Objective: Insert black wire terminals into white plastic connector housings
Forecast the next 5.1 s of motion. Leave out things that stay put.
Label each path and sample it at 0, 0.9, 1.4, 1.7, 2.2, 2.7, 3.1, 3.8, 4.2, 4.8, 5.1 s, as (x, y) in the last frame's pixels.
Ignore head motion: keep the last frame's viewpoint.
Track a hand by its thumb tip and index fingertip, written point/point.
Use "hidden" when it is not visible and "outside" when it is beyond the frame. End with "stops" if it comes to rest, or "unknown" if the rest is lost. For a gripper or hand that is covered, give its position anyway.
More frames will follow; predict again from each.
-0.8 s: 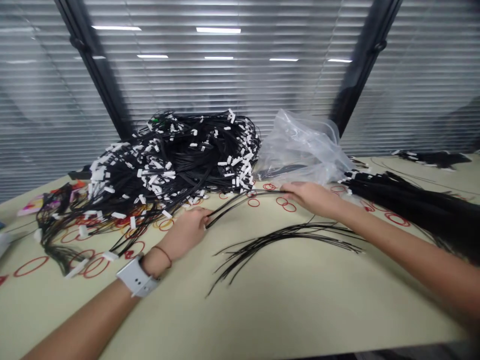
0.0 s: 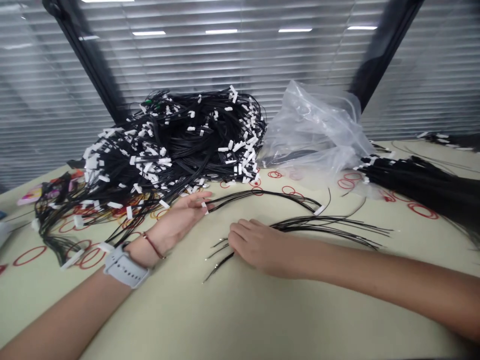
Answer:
black wire harness with white connectors: (265, 193) (278, 194) (285, 198) (285, 199) (288, 201) (289, 201) (291, 201) (292, 202) (292, 203) (294, 203) (290, 203)
left hand: (210, 208)/(214, 196) (221, 214)/(224, 204) (226, 219)/(231, 209) (226, 219)/(230, 208) (226, 223)/(233, 213) (230, 224)/(236, 215) (234, 228)/(240, 218) (235, 225)/(239, 215) (235, 226)/(242, 217) (236, 231)/(244, 222) (231, 224)/(237, 214)
right hand: (247, 245)/(240, 255) (246, 213)/(243, 218) (247, 214)/(247, 220) (248, 214)/(249, 220) (247, 215)/(248, 221) (245, 217)/(246, 223) (245, 219)/(245, 224) (245, 218)/(243, 222) (246, 220)/(243, 224) (245, 223)/(241, 226) (243, 227)/(244, 231)

